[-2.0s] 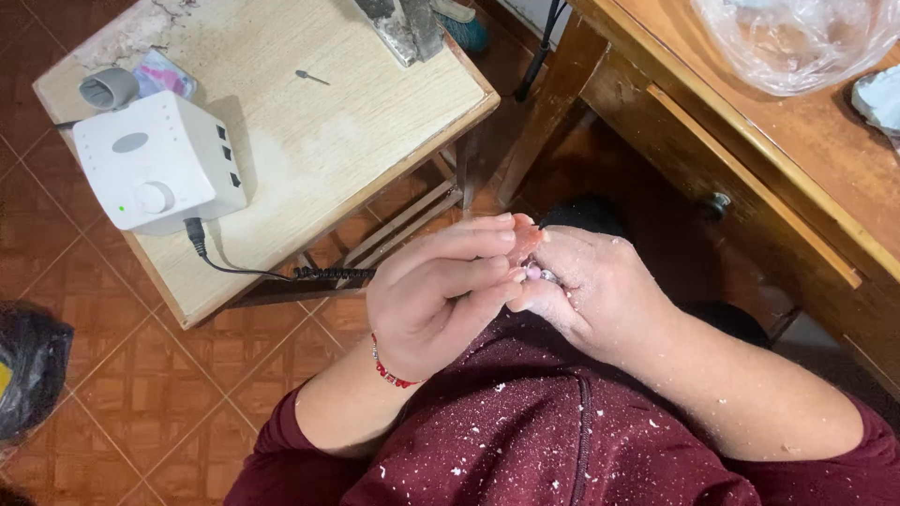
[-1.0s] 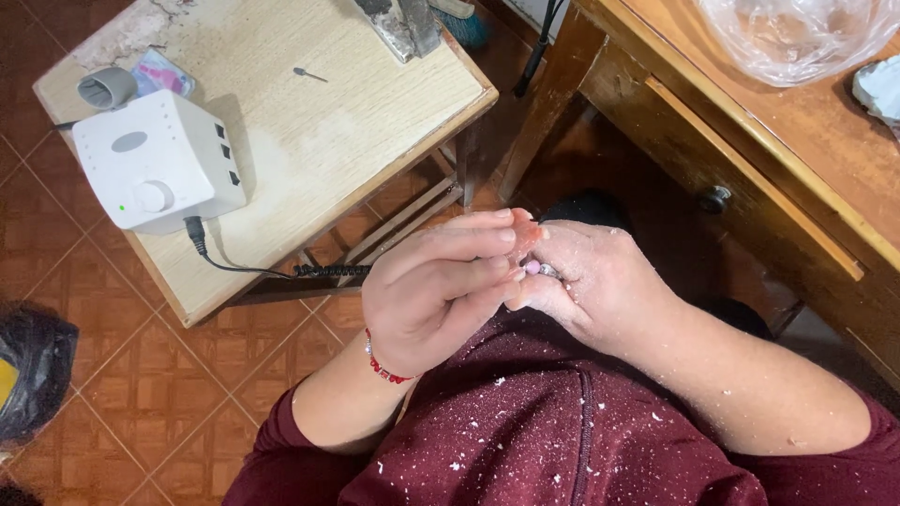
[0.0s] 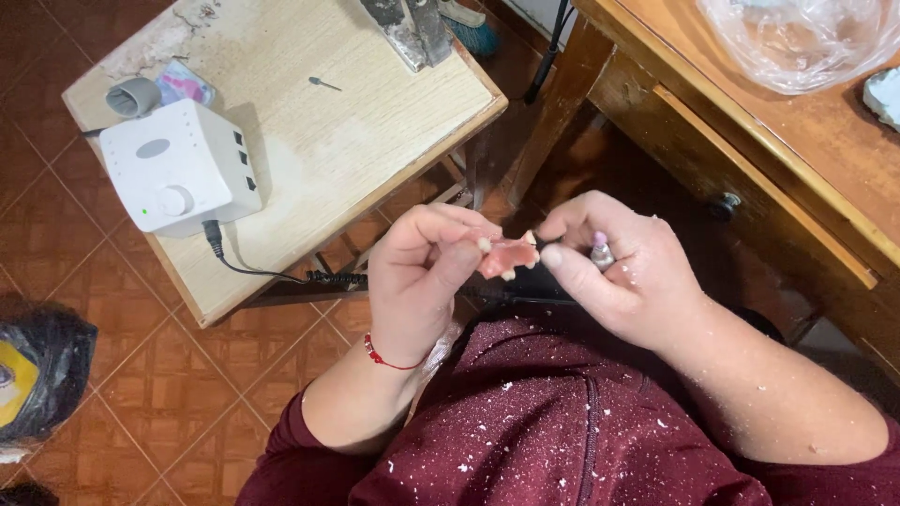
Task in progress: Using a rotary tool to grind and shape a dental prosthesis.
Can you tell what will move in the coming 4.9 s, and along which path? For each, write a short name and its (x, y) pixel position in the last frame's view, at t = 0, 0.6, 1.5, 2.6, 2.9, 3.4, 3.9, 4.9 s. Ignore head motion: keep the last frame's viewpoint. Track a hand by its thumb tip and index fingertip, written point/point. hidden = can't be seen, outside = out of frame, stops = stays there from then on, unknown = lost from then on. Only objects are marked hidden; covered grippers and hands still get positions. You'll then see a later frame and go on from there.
pink partial denture: (508, 257) (512, 274) (331, 159) stops
dark gray rotary handpiece: (603, 259) (600, 267) (587, 273) (378, 94) stops
pink-tipped grinding bur: (600, 239) (606, 250) (570, 187) (332, 40) stops
wooden tool drawer: (755, 193) (755, 193) (755, 193) (755, 193) (755, 193) (788, 181) (692, 238) (692, 238)
left hand: (470, 243)/(473, 242) (483, 243)/(488, 241) (264, 179)/(216, 123) (587, 294)/(603, 172) (453, 293)/(435, 274) (461, 231)/(451, 187) (563, 178)/(579, 145) (730, 186)/(738, 177)
right hand: (551, 253)/(552, 236) (541, 269)/(539, 261) (563, 299)/(567, 287) (423, 188)/(422, 162) (617, 229)/(618, 207) (668, 264)/(685, 203) (734, 296)/(727, 255) (733, 268)/(728, 255)

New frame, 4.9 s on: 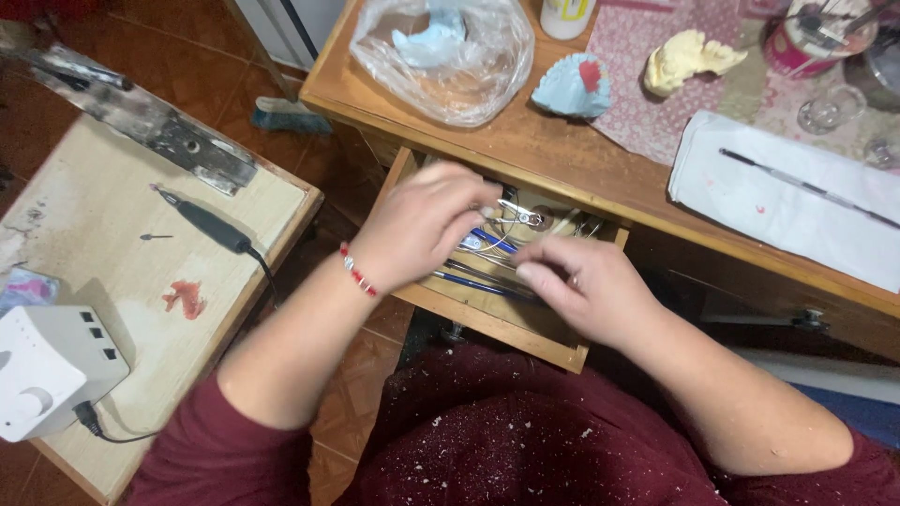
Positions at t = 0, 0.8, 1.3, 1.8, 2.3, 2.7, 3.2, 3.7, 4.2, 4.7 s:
dark gray rotary handpiece: (211, 225) (211, 225) (211, 225) (211, 225) (211, 225) (211, 225) (193, 219) (62, 329) (198, 398) (244, 238)
pink-tipped grinding bur: (156, 187) (156, 187) (156, 187) (156, 187) (156, 187) (156, 187) (153, 193) outside (135, 421) hidden
thin metal bur: hidden hidden hidden hidden (495, 236) hidden hidden hidden (2, 317) hidden
small clear bur case: hidden (454, 198) (488, 202) (498, 212) hidden hidden hidden hidden hidden hidden
left hand: (483, 220)/(487, 210) (451, 212)/(434, 174) (468, 212)/(473, 189) (486, 229)/(489, 215) (475, 271)/(470, 238) (285, 309)/(307, 294) (177, 299)/(155, 293) (50, 317)/(70, 251) (217, 404)/(247, 370) (160, 218)/(170, 229)
right hand: (519, 280)/(518, 268) (491, 218)/(492, 207) (514, 190)/(474, 170) (560, 159)/(495, 168) (542, 232)/(551, 205) (268, 312)/(215, 252) (206, 259)/(220, 215) (119, 336)/(90, 309) (258, 426)/(215, 393) (233, 285)/(249, 274)

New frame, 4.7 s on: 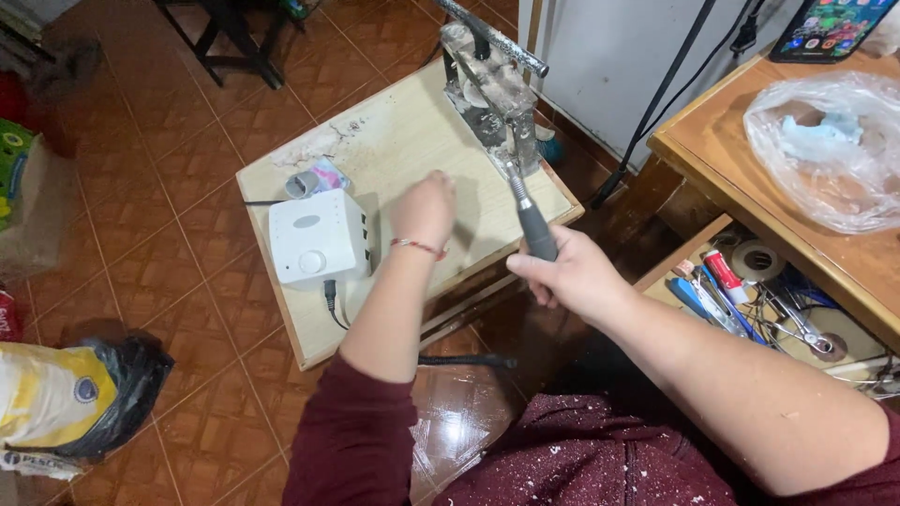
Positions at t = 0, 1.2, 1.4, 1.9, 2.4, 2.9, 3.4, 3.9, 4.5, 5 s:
pink partial denture: (429, 244) (429, 244) (429, 244) (429, 244) (429, 244) (429, 244) (429, 244) (429, 244) (458, 284) (478, 323)
dark gray rotary handpiece: (534, 229) (532, 249) (516, 267) (519, 271) (517, 271) (516, 288) (552, 253) (556, 268) (543, 279) (541, 310)
thin metal bur: hidden (452, 227) (472, 234) (469, 241) (473, 246) (461, 235) (529, 182) (550, 191) (520, 234) (524, 267)
left hand: (451, 179)/(445, 189) (443, 214)/(439, 209) (460, 217)/(444, 212) (455, 226)/(441, 218) (469, 238)/(457, 229) (466, 234)/(453, 226) (390, 260)/(346, 210) (383, 248)/(363, 198) (465, 276)/(456, 268) (487, 350)/(469, 275)
right hand: (511, 264)/(523, 260) (505, 276)/(509, 252) (492, 294)/(494, 267) (495, 298)/(496, 270) (496, 293)/(517, 264) (518, 261)/(514, 298) (524, 267)/(532, 259) (538, 247)/(536, 269) (512, 289)/(513, 297) (508, 329)/(505, 322)

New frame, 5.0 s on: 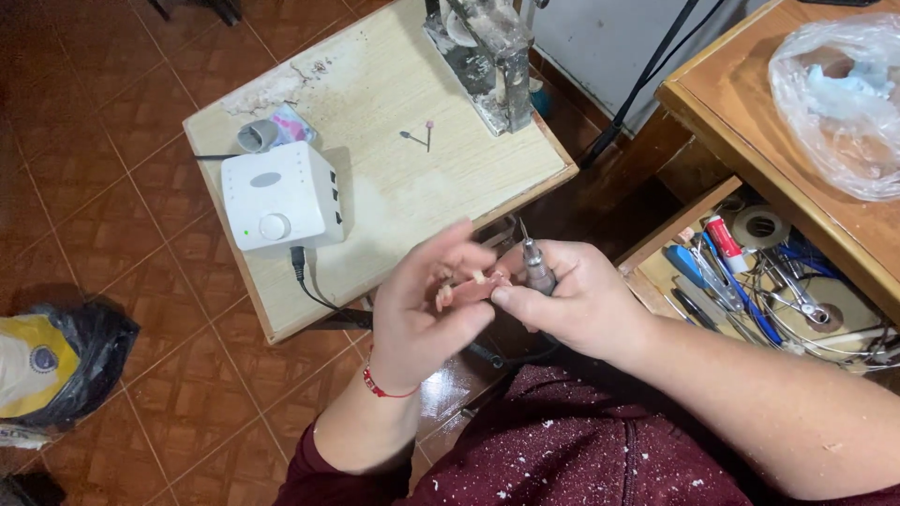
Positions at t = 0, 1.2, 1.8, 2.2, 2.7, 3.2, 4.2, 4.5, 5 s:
pink partial denture: (471, 290) (277, 330) (239, 362) (245, 356) (250, 355) (262, 359) (314, 361) (347, 357) (354, 365)
dark gray rotary handpiece: (539, 274) (505, 315) (489, 322) (490, 320) (488, 319) (490, 323) (496, 331) (494, 332) (506, 336)
thin metal bur: (523, 228) (487, 317) (475, 325) (475, 322) (474, 319) (477, 326) (480, 336) (480, 336) (494, 343)
left hand: (484, 319)/(465, 236) (443, 324)/(441, 298) (427, 345)/(427, 318) (425, 342)/(427, 321) (430, 335)/(431, 313) (434, 344)/(437, 321) (430, 340)/(447, 311) (428, 334)/(450, 310) (431, 318)/(438, 310)
right hand: (504, 295)/(500, 288) (473, 343)/(512, 316) (460, 352)/(495, 321) (462, 349)/(494, 322) (463, 345)/(490, 323) (467, 352)/(496, 331) (467, 368)/(510, 337) (465, 364)/(510, 339) (478, 381)/(515, 332)

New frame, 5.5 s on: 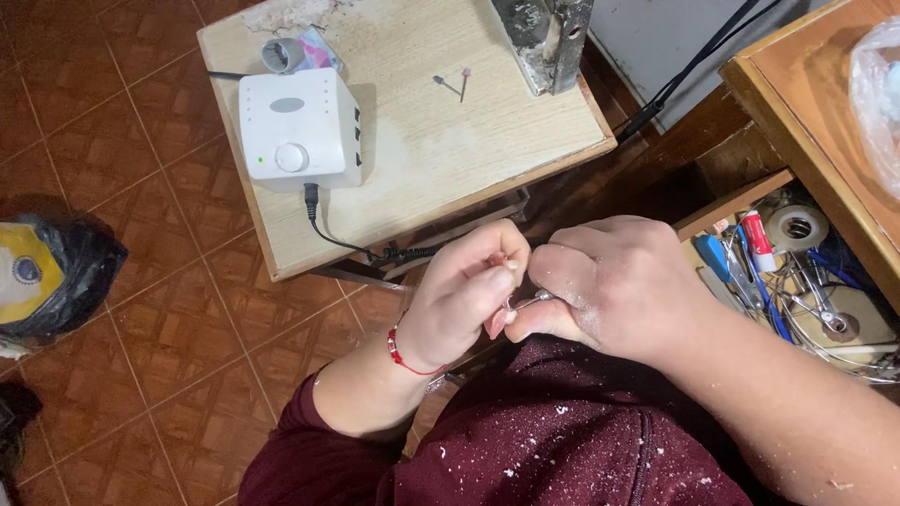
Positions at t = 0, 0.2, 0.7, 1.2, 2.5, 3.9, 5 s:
pink partial denture: (499, 306) (500, 311) (501, 316) (500, 322) (499, 280) (496, 292) (493, 297)
dark gray rotary handpiece: (544, 295) (542, 298) (540, 300) (540, 305) (545, 271) (541, 284) (538, 292)
thin metal bur: (525, 302) (522, 307) (522, 307) (522, 313) (524, 271) (521, 287) (518, 295)
left hand: (507, 273)/(512, 281) (511, 277)/(513, 286) (513, 275)/(517, 284) (513, 278)/(512, 290) (501, 257)/(485, 264) (489, 260)/(487, 272) (480, 259)/(482, 273)
right hand: (508, 336)/(549, 280) (507, 341)/(543, 285) (508, 340)/(545, 291) (506, 343)/(547, 293) (512, 294)/(568, 275) (507, 305)/(556, 282) (502, 311)/(550, 290)

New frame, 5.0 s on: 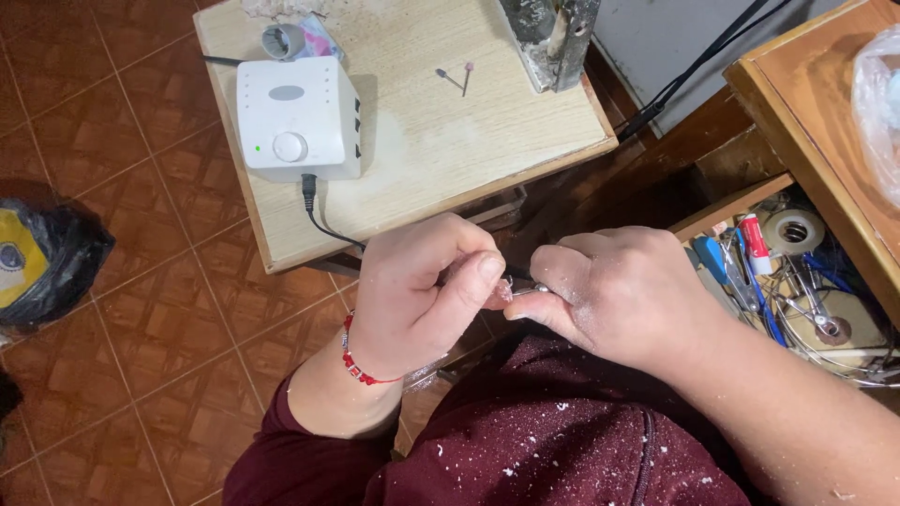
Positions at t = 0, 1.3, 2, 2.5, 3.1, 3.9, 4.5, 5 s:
pink partial denture: (499, 292) (500, 301) (502, 295) (497, 305) (504, 307) (515, 317) (516, 328) (516, 332)
dark gray rotary handpiece: (543, 288) (542, 293) (542, 287) (545, 296) (547, 305) (561, 296) (559, 307) (558, 312)
thin metal bur: (523, 291) (522, 297) (523, 291) (525, 303) (530, 312) (541, 303) (540, 317) (540, 322)
left hand: (487, 254)/(489, 268) (493, 267)/(490, 280) (495, 261)/(492, 273) (491, 266)/(491, 276) (500, 263)/(502, 276) (529, 251)/(537, 257) (543, 268)/(540, 265) (540, 272)/(538, 268)
right hand: (507, 307)/(555, 286) (509, 315)/(560, 291) (507, 304)/(560, 283) (510, 331)/(557, 291) (512, 344)/(566, 300) (511, 332)/(569, 281) (515, 349)/(564, 291) (514, 352)/(553, 291)

